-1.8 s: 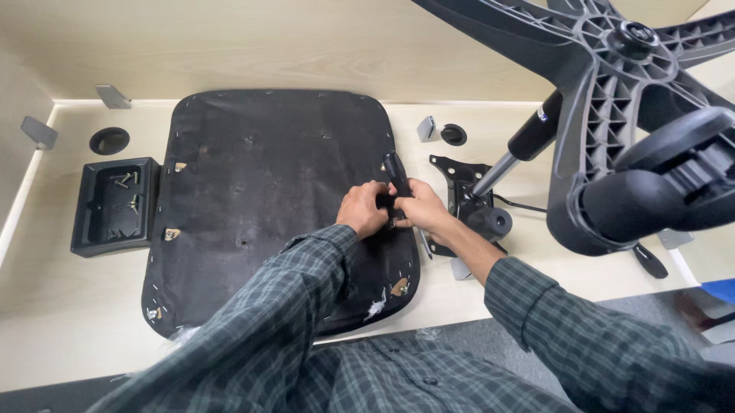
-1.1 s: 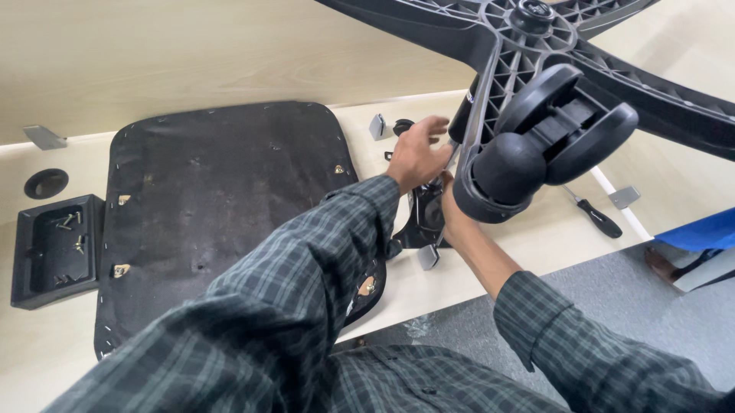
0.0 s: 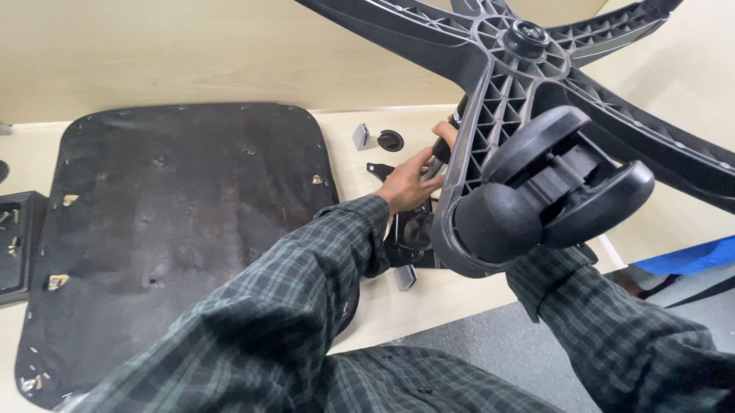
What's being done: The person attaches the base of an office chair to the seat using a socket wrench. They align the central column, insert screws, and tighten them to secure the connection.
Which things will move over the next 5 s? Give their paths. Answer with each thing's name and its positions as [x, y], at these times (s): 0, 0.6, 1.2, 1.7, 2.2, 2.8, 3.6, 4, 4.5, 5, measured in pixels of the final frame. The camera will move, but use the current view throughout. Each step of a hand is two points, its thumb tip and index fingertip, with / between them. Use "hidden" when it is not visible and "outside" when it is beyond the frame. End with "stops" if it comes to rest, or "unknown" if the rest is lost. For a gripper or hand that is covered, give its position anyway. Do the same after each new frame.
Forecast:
black five-star chair base with column and mounting plate: [462, 115] [464, 110] [386, 83] [263, 83] [240, 81] [245, 81] [251, 76] [243, 79] [237, 82] [236, 84]
black-handled screwdriver: hidden hidden [391, 141] [280, 151] [263, 154] [263, 163] [340, 193] [336, 202] [302, 211] [294, 219]
left hand: [446, 178]/[440, 149] [439, 163]/[440, 151] [363, 119]/[371, 113] [262, 144]/[271, 136] [237, 150]/[247, 138] [220, 152]/[228, 142] [193, 254]/[208, 241] [214, 257]/[211, 249] [221, 245]/[213, 246] [222, 246]/[215, 247]
right hand: [483, 158]/[484, 160] [470, 112]/[472, 111] [356, 83]/[362, 76] [265, 42]/[255, 31] [212, 78]/[234, 80] [209, 110]/[223, 86] [318, 202]/[316, 183] [320, 203]/[328, 187] [280, 220]/[280, 212] [284, 239]/[265, 209]

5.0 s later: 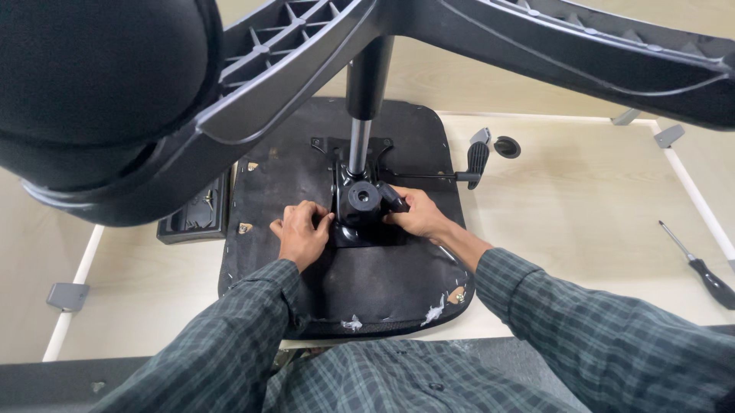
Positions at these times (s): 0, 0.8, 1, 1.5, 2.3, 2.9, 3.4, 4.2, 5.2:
left hand: [331, 219]/[325, 219] [331, 215]/[328, 215] [332, 214]/[328, 215] [333, 215]/[328, 216] [333, 216]/[327, 218] [333, 215]/[327, 215] [335, 216]/[328, 216] [332, 218]/[325, 217] [333, 169]/[326, 170]
right hand: [386, 220]/[373, 191] [385, 218]/[374, 180] [386, 218]/[388, 211] [390, 218]/[396, 221] [390, 224]/[393, 223] stops

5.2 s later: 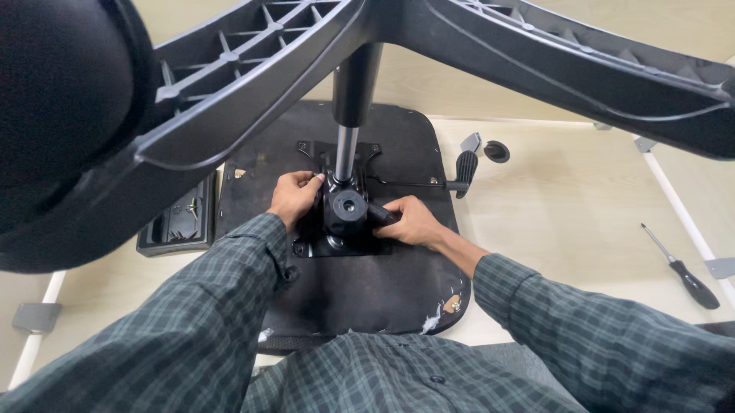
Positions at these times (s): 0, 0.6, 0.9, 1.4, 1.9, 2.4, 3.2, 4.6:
black five-star chair base with column and mounting plate: [356, 80] [358, 83] [358, 84] [359, 83] [359, 83] [360, 82] [356, 83] [361, 107]
black-handled screwdriver: [385, 217] [386, 217] [386, 217] [386, 217] [385, 217] [387, 216] [386, 220] [282, 234]
left hand: [321, 175]/[314, 175] [317, 178]/[315, 183] [318, 178]/[314, 182] [317, 179]/[315, 181] [319, 177]/[315, 179] [319, 178]/[314, 178] [317, 189]/[310, 181] [233, 219]/[231, 214]
right hand: [379, 234]/[377, 228] [378, 234]/[378, 229] [379, 235]/[378, 230] [378, 234]/[378, 228] [377, 235]/[376, 229] [377, 233]/[375, 227] [374, 237]/[378, 225] [253, 241]/[262, 233]

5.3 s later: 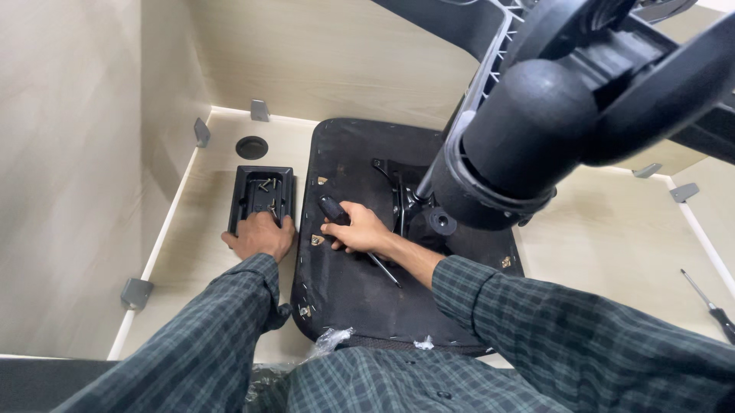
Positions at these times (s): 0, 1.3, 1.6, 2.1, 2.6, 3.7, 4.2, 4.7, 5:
black-handled screwdriver: [347, 225] [366, 221] [369, 222] [375, 222] [393, 234] [475, 284] [540, 271] [570, 270] [580, 265]
black plastic tray of screws: [262, 202] [262, 204] [261, 202] [314, 197] [333, 219] [411, 316] [467, 298] [478, 275] [490, 263]
left hand: [287, 222]/[275, 230] [248, 230]/[224, 212] [243, 220]/[229, 217] [293, 219]/[276, 206] [314, 218]/[300, 222] [398, 274]/[383, 290] [467, 275]/[457, 285] [486, 256]/[474, 267] [503, 249]/[488, 258]
right hand: [324, 228]/[328, 223] [345, 216]/[346, 215] [347, 219]/[348, 219] [343, 211]/[354, 215] [365, 228]/[375, 215] [459, 300]/[443, 289] [520, 284]/[506, 274] [548, 264]/[534, 254] [558, 249]/[548, 242]

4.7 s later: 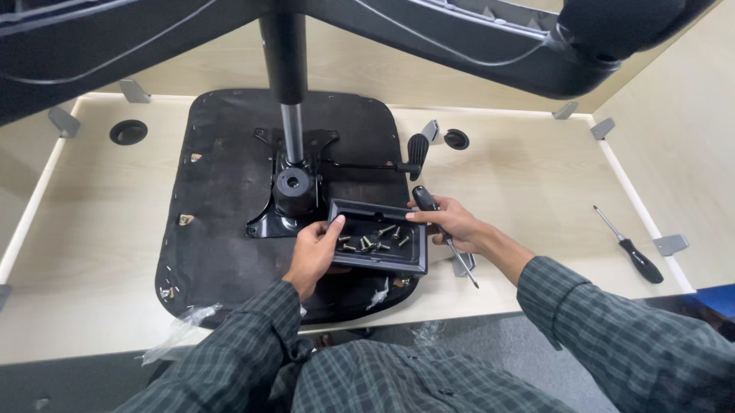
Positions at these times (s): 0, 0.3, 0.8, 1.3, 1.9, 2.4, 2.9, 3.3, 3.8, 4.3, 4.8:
black-handled screwdriver: [436, 221] [451, 215] [483, 204] [521, 196] [524, 186] [513, 176] [458, 183] [415, 197] [424, 202] [414, 209] [427, 200]
black plastic tray of screws: [377, 237] [391, 225] [415, 218] [445, 217] [451, 220] [453, 216] [448, 206] stops
left hand: [341, 216]/[342, 229] [360, 207]/[359, 218] [399, 196]/[392, 207] [445, 199]/[430, 198] [459, 216]/[443, 212] [451, 203]/[439, 205] [399, 200]/[393, 201] [337, 219]/[334, 219] [320, 221]/[319, 221] stops
right hand: [410, 217]/[408, 209] [424, 201]/[425, 196] [461, 189]/[459, 185] [501, 184]/[496, 180] [499, 186]/[501, 179] [493, 176]/[499, 169] [430, 184]/[440, 183] [396, 200]/[404, 198] [421, 212]/[423, 203] [417, 221]/[413, 214] [419, 217]/[423, 212]

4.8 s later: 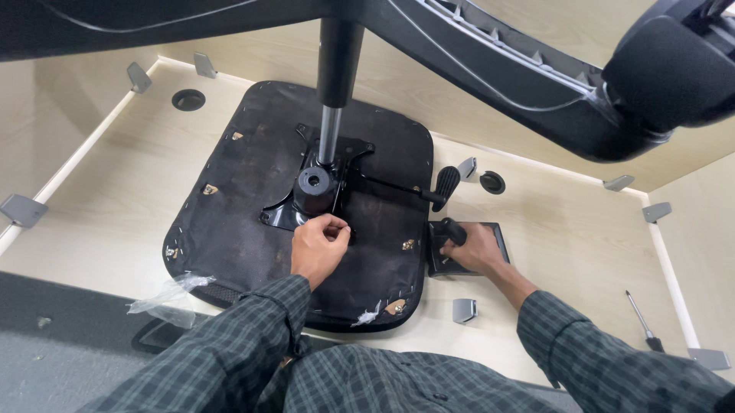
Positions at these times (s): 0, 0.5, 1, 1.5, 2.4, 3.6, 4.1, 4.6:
black-handled screwdriver: [457, 235] [436, 222] [399, 227] [399, 211] [379, 217] [392, 176] [381, 174] [375, 177]
small brass-colored screw: hidden [395, 218] [342, 228] [336, 227] [343, 227] hidden [349, 225] [352, 222]
left hand: [347, 229]/[345, 228] [383, 224]/[386, 217] [338, 228]/[343, 219] [336, 229]/[336, 219] [344, 235]/[346, 226] [352, 223]/[348, 219] stops
right hand: [445, 251]/[450, 247] [408, 221]/[426, 212] [380, 197]/[382, 205] [376, 199]/[390, 198] [354, 230]/[368, 219] [387, 153]/[390, 158] [375, 157]/[376, 159] [365, 162]/[368, 168]

